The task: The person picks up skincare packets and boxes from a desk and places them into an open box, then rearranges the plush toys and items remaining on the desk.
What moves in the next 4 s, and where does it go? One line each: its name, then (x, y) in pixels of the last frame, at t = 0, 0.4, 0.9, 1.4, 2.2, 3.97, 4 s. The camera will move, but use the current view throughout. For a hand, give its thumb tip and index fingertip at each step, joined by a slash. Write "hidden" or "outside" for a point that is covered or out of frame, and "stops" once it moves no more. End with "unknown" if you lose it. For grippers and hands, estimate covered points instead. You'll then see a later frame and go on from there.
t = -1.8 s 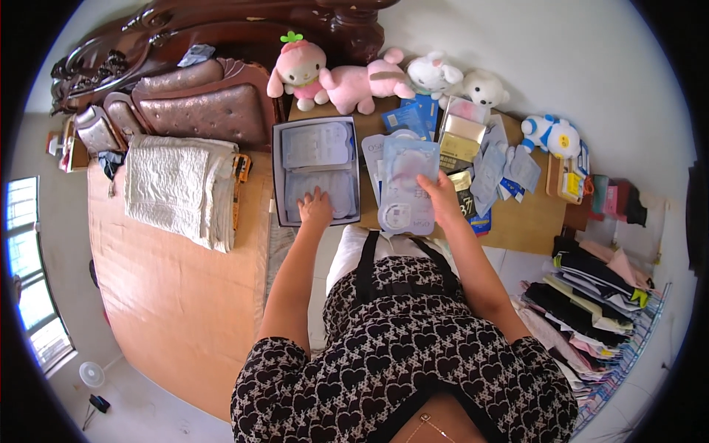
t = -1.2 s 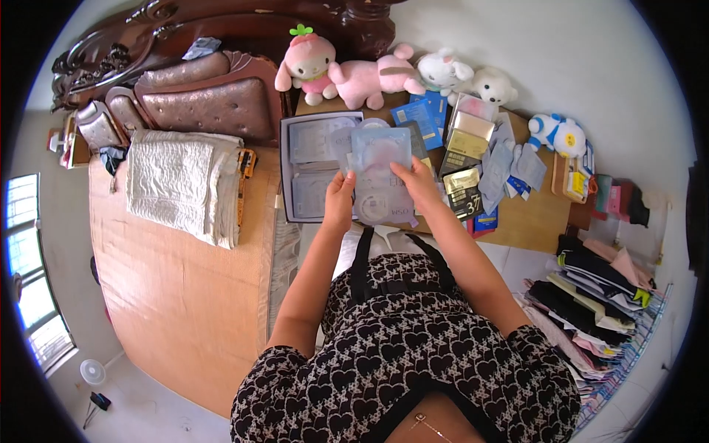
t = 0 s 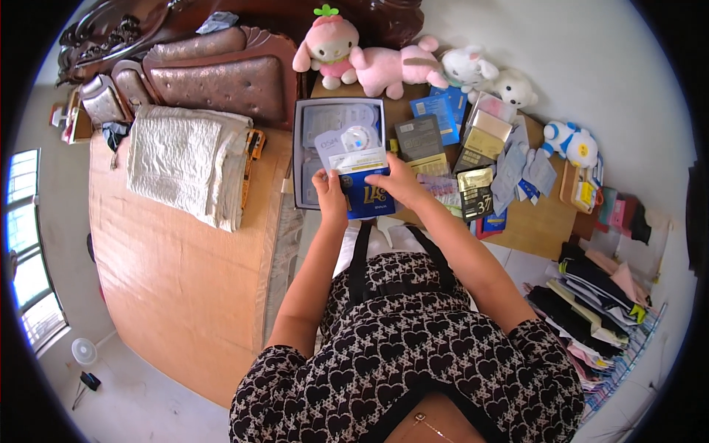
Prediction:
blue 377 sachet bunched with white packet: (361, 177) (343, 170) (349, 189) (373, 189) (345, 183) stops
bunch of purple stick sachets: (439, 186) (439, 186) (439, 186) (439, 186) (439, 191) (419, 185) (418, 184)
left hand: (331, 170)/(329, 166) (307, 191)/(293, 182) (340, 195)/(341, 172) (380, 171)/(380, 163) (418, 193)/(417, 199) (412, 197)/(412, 201) (412, 197)/(412, 201)
right hand: (369, 173)/(370, 157) (348, 165)/(347, 153) (357, 188)/(348, 163) (438, 184)/(439, 175) (462, 210)/(470, 201) (439, 186)/(440, 181) (439, 186)/(439, 181)

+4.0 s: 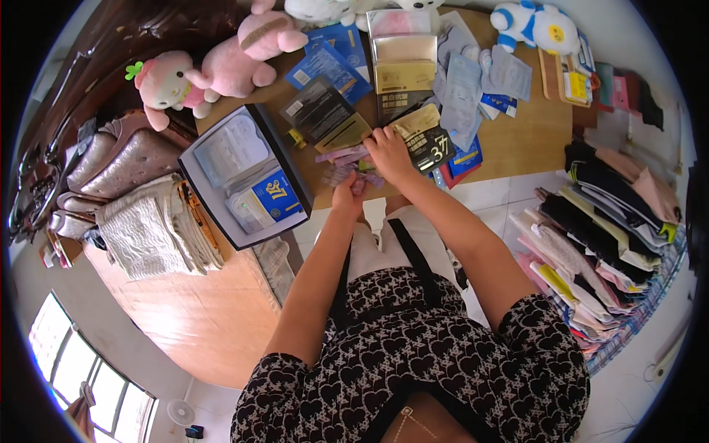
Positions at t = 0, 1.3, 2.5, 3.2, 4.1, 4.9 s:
bunch of purple stick sachets: (343, 165) (270, 196) (246, 180) stops
black and gold 377 packet: (424, 138) (424, 138) (424, 138) (415, 138) (459, 96) (461, 109)
pale blue mask packet: (462, 91) (462, 91) (462, 91) (462, 91) (458, 136) (461, 152)
left hand: (352, 171)/(353, 177) (282, 191)/(289, 195) (313, 176)/(316, 168) (405, 148)/(396, 148) (449, 95)/(436, 86) (435, 111)/(428, 101)
right hand: (373, 151)/(372, 145) (298, 200)/(303, 196) (381, 174)/(380, 174) (432, 151)/(441, 143) (457, 109)/(460, 103) (472, 94)/(491, 71)

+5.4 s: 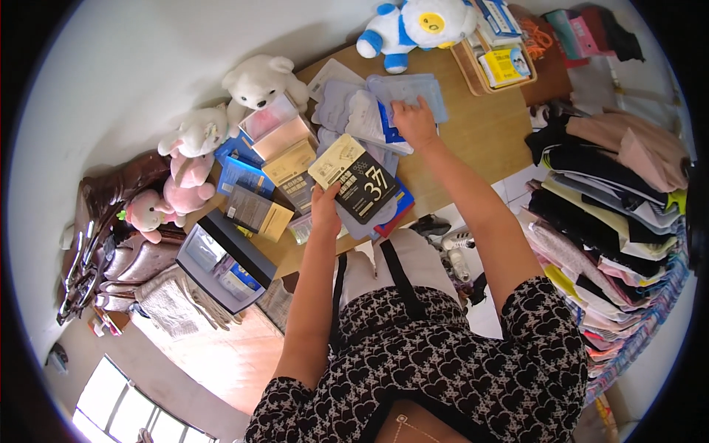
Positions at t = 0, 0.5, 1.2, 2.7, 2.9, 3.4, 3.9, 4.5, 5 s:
black and gold 377 packet: (353, 178) (290, 206) (212, 243) hidden hidden hidden hidden hidden hidden
pale blue mask packet: (367, 219) (303, 235) (266, 290) hidden hidden hidden hidden hidden hidden
blue-grey mask packet: (408, 99) (320, 203) (237, 261) (205, 250) stops
grey scalloped mask packet: hidden hidden (360, 152) (360, 152) (360, 152) (354, 153) (347, 162) (324, 165) (314, 180)
small white sachet: hidden (406, 100) (406, 100) (406, 100) (406, 100) (407, 100) (372, 125) (350, 160) (339, 184)
pair of blue sachets: (390, 124) (390, 124) (390, 124) (390, 124) (390, 124) (390, 124) (383, 150) (389, 129) (398, 129)
left hand: (339, 183)/(335, 170) (289, 193)/(309, 181) (243, 265)/(245, 249) (309, 230)/(315, 222) (344, 212)/(350, 202) (357, 164)/(355, 161) (348, 161)/(348, 157) (328, 179)/(331, 174) (327, 190)/(318, 180)
right hand: (396, 115)/(393, 102) (349, 224)/(336, 223) (254, 259)/(250, 233) (370, 190)/(370, 184) (393, 170)/(396, 160) (409, 108)/(436, 94) (379, 137)/(396, 110) (361, 172)/(358, 168) (394, 138)/(392, 97)

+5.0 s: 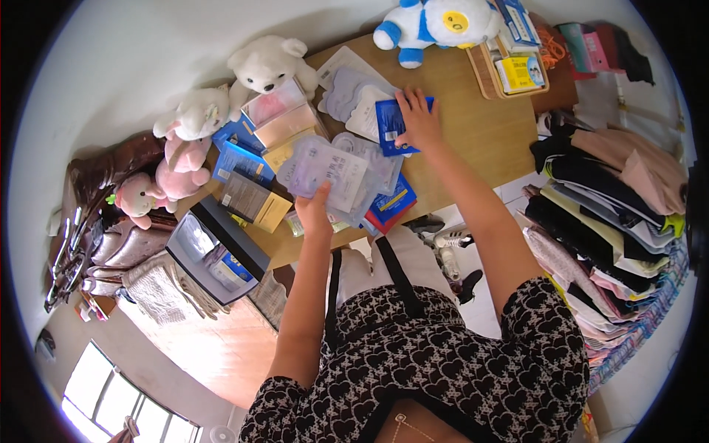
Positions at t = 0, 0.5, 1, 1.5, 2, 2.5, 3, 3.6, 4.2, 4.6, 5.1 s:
grey scalloped mask packet: (314, 173) (310, 181) (290, 193) (223, 237) (207, 280) hidden hidden hidden hidden hidden hidden
small white sachet: (340, 178) (336, 188) (314, 214) hidden hidden hidden hidden hidden hidden hidden hidden
pair of blue sachets: (403, 125) (405, 136) (334, 180) (246, 249) (222, 282) (229, 271) stops
grey scalloped mask packet: (373, 162) (373, 162) (373, 162) (373, 162) (373, 162) (373, 162) (373, 162) (357, 168) (343, 175) (317, 189) (241, 231)
white scalloped mask packet: (368, 112) (368, 112) (368, 112) (368, 112) (368, 112) (368, 112) (368, 112) (368, 112) (385, 119) (365, 145) (258, 237)
left hand: (326, 184)/(317, 173) (325, 192)/(314, 178) (308, 207)/(302, 191) (251, 247)/(249, 235) (228, 289)/(216, 296) (245, 266)/(236, 258) (280, 239)/(281, 232) (357, 178)/(357, 179) (328, 176)/(331, 173) (299, 187)/(305, 181) (249, 232)/(260, 217)
right hand: (397, 134)/(399, 92) (415, 135)/(421, 113) (353, 172)/(351, 159) (261, 242)/(264, 203) (231, 268)/(216, 265) (238, 271)/(225, 264) (364, 193)/(364, 171) (374, 172)/(378, 141) (388, 124)/(401, 98) (383, 134)/(394, 124) (278, 212)/(287, 195)

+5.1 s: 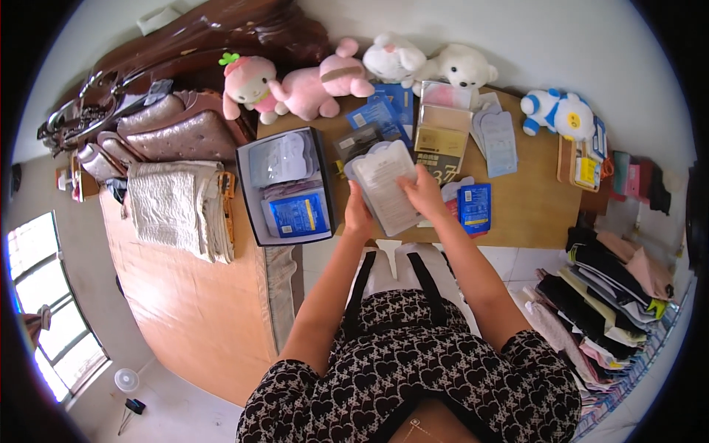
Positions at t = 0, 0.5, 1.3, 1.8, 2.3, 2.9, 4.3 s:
grey scalloped mask packet: (360, 175) (280, 149) hidden hidden hidden hidden hidden
white scalloped mask packet: (389, 186) (278, 166) (276, 159) stops
bunch of blue and red sachets: (474, 208) (474, 208) (474, 208) (474, 209) (460, 203) (472, 208) (339, 184)
left hand: (362, 182)/(372, 176) (270, 179)/(276, 174) (312, 177)/(296, 174) (438, 217)/(438, 214) (447, 213)/(440, 204) (460, 207)/(451, 201) (268, 219)/(279, 220)
right hand: (398, 179)/(411, 171) (319, 180)/(323, 162) (403, 182)/(403, 175) (488, 185)/(493, 183) (463, 210)/(472, 212) (480, 212)/(480, 212) (346, 179)/(349, 165)

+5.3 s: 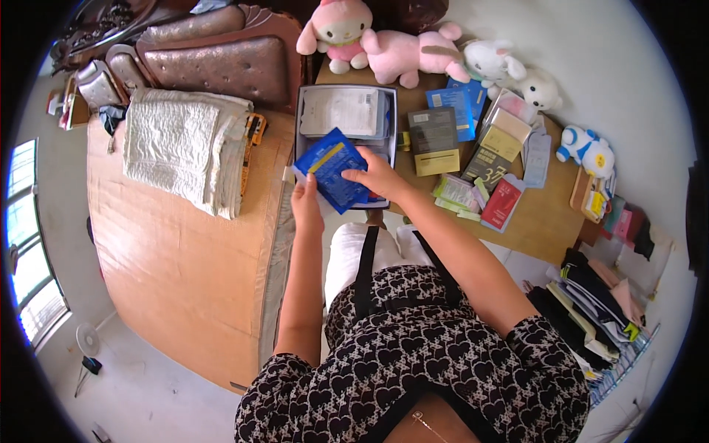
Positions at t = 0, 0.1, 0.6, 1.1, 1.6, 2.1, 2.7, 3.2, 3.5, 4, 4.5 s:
bunch of blue and red sachets: (335, 169) (348, 168) (339, 180) (344, 177) (357, 176) stops
red sachet bunched with pale blue packet: (502, 203) (502, 203) (502, 203) (502, 203) (502, 203) (494, 200) (517, 213) (503, 191) (445, 158) (344, 106) (355, 106)
left hand: (305, 175)/(310, 172) (334, 174)/(333, 165) (300, 177)/(295, 169) (339, 185)/(339, 175) (428, 182)/(430, 178) (477, 213)/(476, 204) (493, 201)/(485, 190) (485, 193)/(481, 193) (412, 168)/(411, 162) (345, 130)/(347, 132) (457, 182)/(461, 181)
right hand: (349, 166)/(351, 150) (359, 165)/(362, 148) (347, 174)/(336, 154) (363, 187)/(359, 181) (486, 201)/(493, 198) (489, 206)/(508, 215) (514, 217)/(516, 215) (503, 196)/(501, 190) (457, 186)/(452, 177) (413, 196)/(409, 188) (484, 196)/(491, 196)

